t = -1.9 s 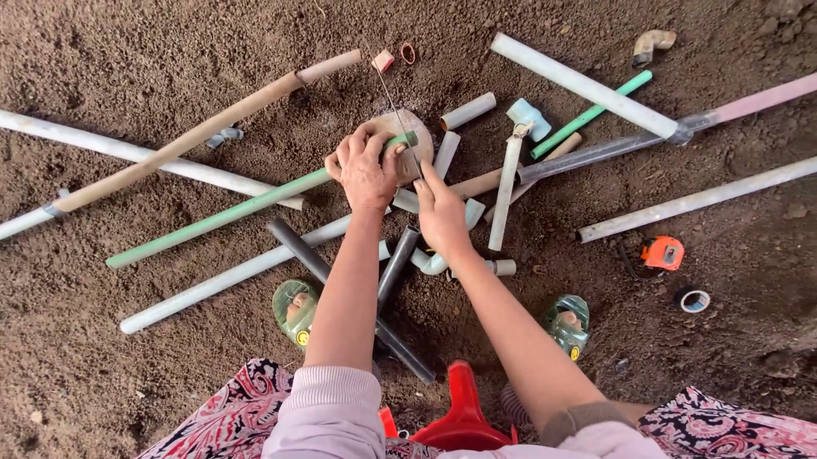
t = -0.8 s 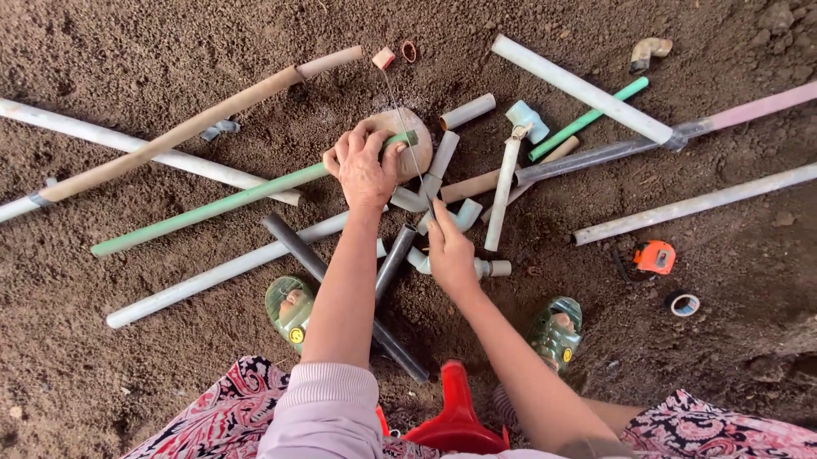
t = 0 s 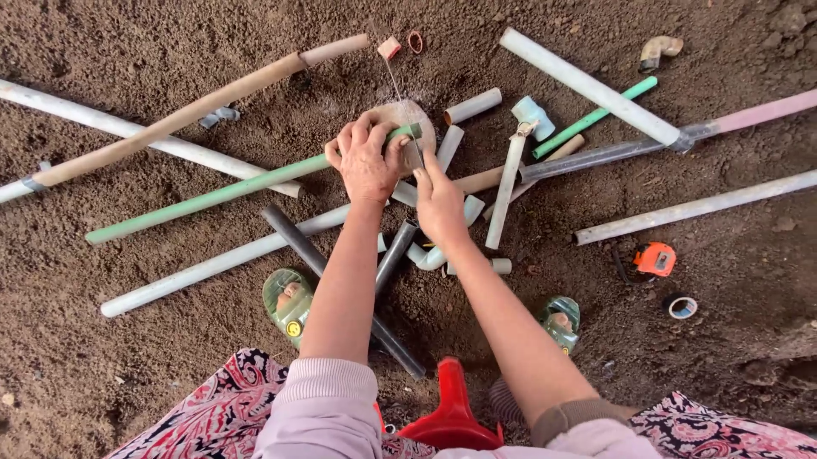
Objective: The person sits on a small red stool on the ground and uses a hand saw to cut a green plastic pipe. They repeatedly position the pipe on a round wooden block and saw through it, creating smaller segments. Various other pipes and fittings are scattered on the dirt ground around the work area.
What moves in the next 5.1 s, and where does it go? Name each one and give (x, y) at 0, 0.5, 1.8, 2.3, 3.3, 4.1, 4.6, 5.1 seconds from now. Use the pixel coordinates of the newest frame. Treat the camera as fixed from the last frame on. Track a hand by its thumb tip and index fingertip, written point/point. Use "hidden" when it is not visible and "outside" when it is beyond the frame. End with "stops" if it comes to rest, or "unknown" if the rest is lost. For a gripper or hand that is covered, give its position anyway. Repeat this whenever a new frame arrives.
thin hand saw: (406, 117) (436, 203) (408, 122) (431, 192) (430, 190) (410, 132) (424, 188) (408, 125)
right hand: (419, 172)/(428, 150) (453, 262)/(456, 237) (426, 181)/(434, 160) (445, 255)/(451, 230) (443, 242)/(445, 218) (429, 200)/(434, 176) (437, 246)/(441, 222) (424, 186)/(430, 162)

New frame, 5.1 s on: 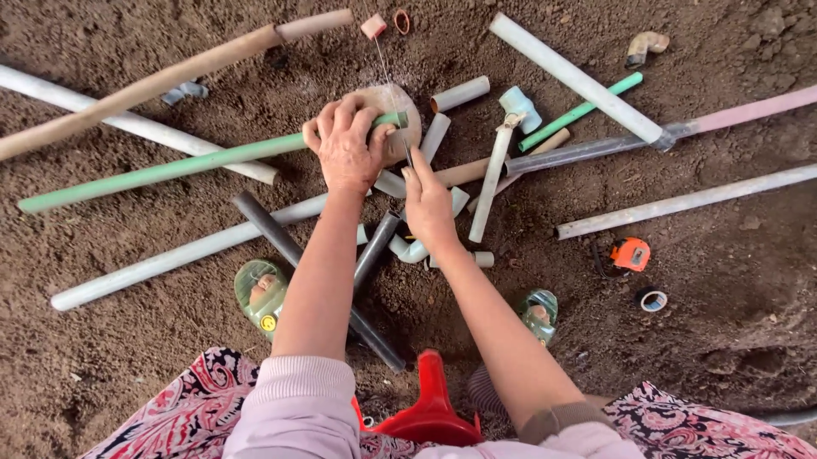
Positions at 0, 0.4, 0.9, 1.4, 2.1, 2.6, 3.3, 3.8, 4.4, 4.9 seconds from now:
long green plastic pipe: (213, 161) (218, 170) (235, 214) outside (172, 239) (193, 243) (259, 307) (269, 312) (343, 300) (238, 363)
thin hand saw: (396, 110) (428, 199) (449, 236) (560, 374) (513, 274) (626, 278) (561, 209) (558, 211) (574, 209) (553, 269)
left hand: (394, 123)/(376, 115) (394, 127)/(380, 115) (381, 120)/(365, 92) (433, 99)/(403, 53) (405, 90)/(378, 38) (469, 71)/(448, 8) (523, 147)/(504, 109) (542, 190)/(526, 150) (530, 224)/(514, 183) (520, 209)/(505, 183)
right hand: (411, 175)/(418, 149) (450, 268)/(449, 241) (482, 322)/(478, 285) outside/(547, 400) (550, 384)/(533, 315) (638, 418)/(618, 338) (585, 350)/(576, 288) (581, 334)/(565, 279) (599, 338)/(590, 282) (571, 354)/(557, 295)

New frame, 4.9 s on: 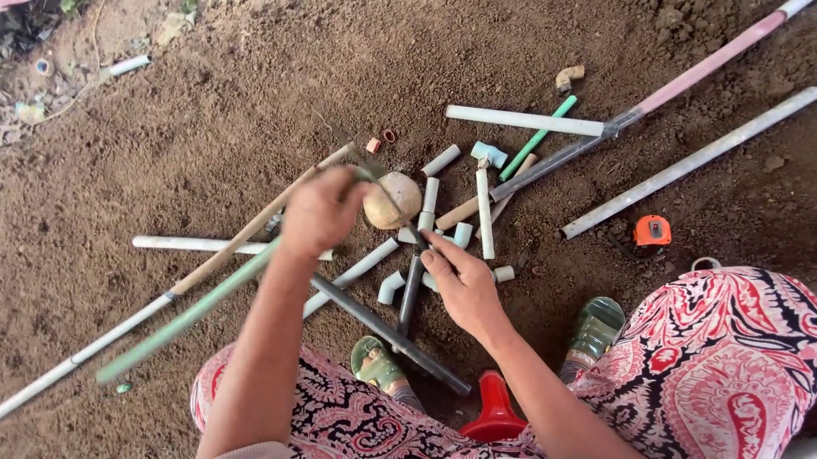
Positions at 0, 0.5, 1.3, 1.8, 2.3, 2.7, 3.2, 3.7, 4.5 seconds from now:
long green plastic pipe: (243, 275) (243, 282) (244, 228) (245, 256) (229, 271) (239, 254) (249, 255) (273, 246) (285, 241)
thin hand saw: (396, 208) (382, 188) (364, 179) (393, 163) (404, 213) (410, 165) (412, 175) (410, 170) (405, 166)
left hand: (370, 185)/(364, 177) (362, 177)/(352, 167) (345, 160)/(334, 150) (397, 190)/(388, 181) (371, 172)/(364, 177) (414, 198)/(400, 193) (417, 202)/(403, 196) (419, 201)/(406, 185) (416, 200)/(406, 179)
right hand: (425, 252)/(423, 229) (424, 253)/(423, 230) (413, 256)/(412, 234) (434, 245)/(429, 225) (429, 250)/(424, 234) (438, 241)/(437, 224) stops

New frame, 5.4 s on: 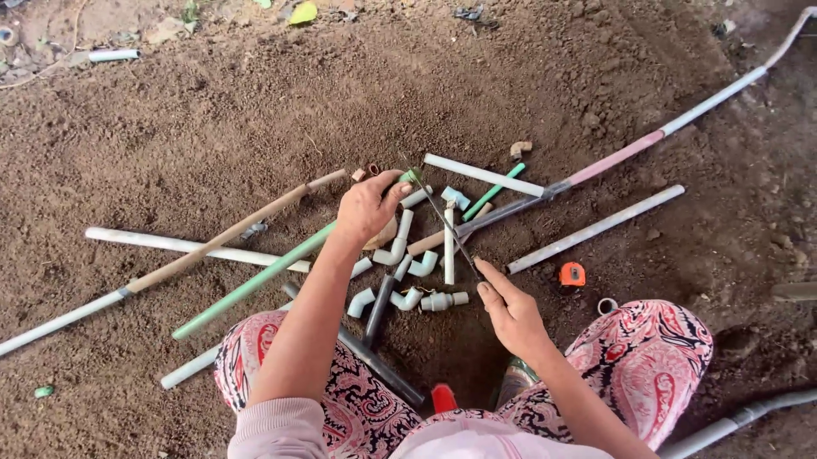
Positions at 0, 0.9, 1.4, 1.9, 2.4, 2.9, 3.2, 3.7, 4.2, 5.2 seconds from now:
long green plastic pipe: (295, 255) (289, 267) (300, 273) (304, 278) (292, 265) (273, 288) (281, 288) (287, 307) (304, 280) (308, 292)
thin hand saw: (446, 222) (452, 242) (444, 202) (455, 209) (459, 220) (450, 236) (453, 237) (445, 241) (445, 213) (453, 218)
left hand: (405, 184)/(401, 174) (423, 205)/(414, 192) (436, 212)/(426, 198) (449, 220)/(434, 205) (449, 224)/(434, 210) (415, 194)/(401, 186) (428, 216)/(416, 209) (422, 216)/(412, 215) (444, 234)/(436, 218) (448, 236)/(436, 221)
right hand: (488, 287)/(481, 262) (496, 319)/(490, 289) (476, 268)/(469, 238) (479, 270)/(474, 244) (481, 277)/(475, 252) (477, 291)/(470, 262) (481, 292)/(473, 262) (473, 293)/(466, 264) (474, 274)/(468, 250) (481, 277)/(475, 252)

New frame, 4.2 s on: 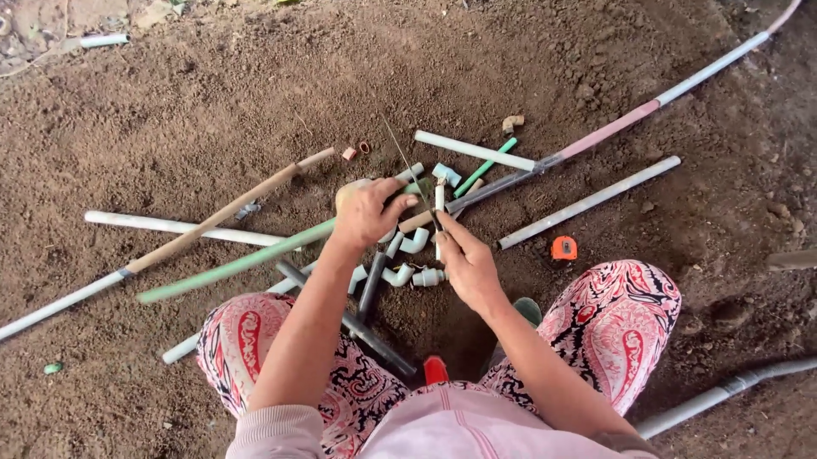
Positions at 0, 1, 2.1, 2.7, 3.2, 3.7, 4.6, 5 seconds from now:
long green plastic pipe: (281, 247) (286, 258) (271, 253) (275, 259) (297, 243) (317, 233) (301, 234) (348, 243)
thin hand saw: (415, 180) (423, 184) (416, 208) (416, 205) (410, 196) stops
left hand: (415, 201)/(409, 186) (419, 203)/(409, 190) (380, 172)/(369, 162) (381, 171)/(369, 162) (396, 182)/(386, 170) (397, 183)/(389, 179) (398, 181)/(385, 163) (394, 179)/(395, 180)
right hand: (444, 238)/(440, 216) (450, 240)/(446, 218) (463, 272)/(455, 248) (452, 260)/(450, 236) (451, 257)/(447, 241) (458, 258)/(455, 241) (454, 247)/(448, 234) (466, 249)/(458, 238)

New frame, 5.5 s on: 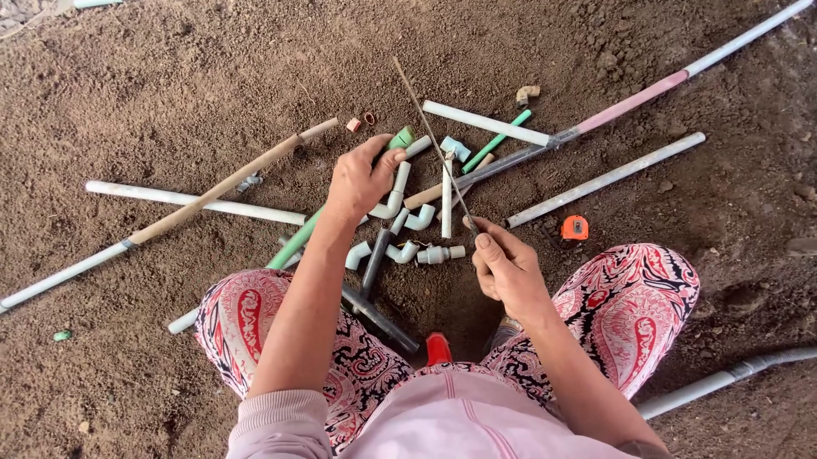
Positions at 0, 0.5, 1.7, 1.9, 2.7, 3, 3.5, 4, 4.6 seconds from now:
long green plastic pipe: (309, 229) (305, 221) (288, 222) (303, 230) (306, 238) (300, 217) (298, 228) (305, 243) (305, 244)
thin hand saw: (437, 147) (433, 189) (428, 180) (428, 156) (417, 175) (411, 172) (416, 154) (424, 177) (424, 179)
left hand: (407, 155)/(399, 143) (409, 159)/(403, 150) (416, 169)/(410, 157) (430, 183)/(421, 168) (407, 167)/(396, 163) (393, 158)/(380, 156) (427, 181)/(410, 178) (420, 174)/(407, 175) (411, 171)/(399, 173)
right hand: (476, 239)/(464, 224) (479, 257)/(476, 238) (456, 235)/(453, 224) (453, 215)/(451, 207) (459, 233)/(451, 222) (454, 241)/(452, 227) (453, 224)/(451, 208) (464, 242)/(462, 227) (464, 242)/(463, 227)

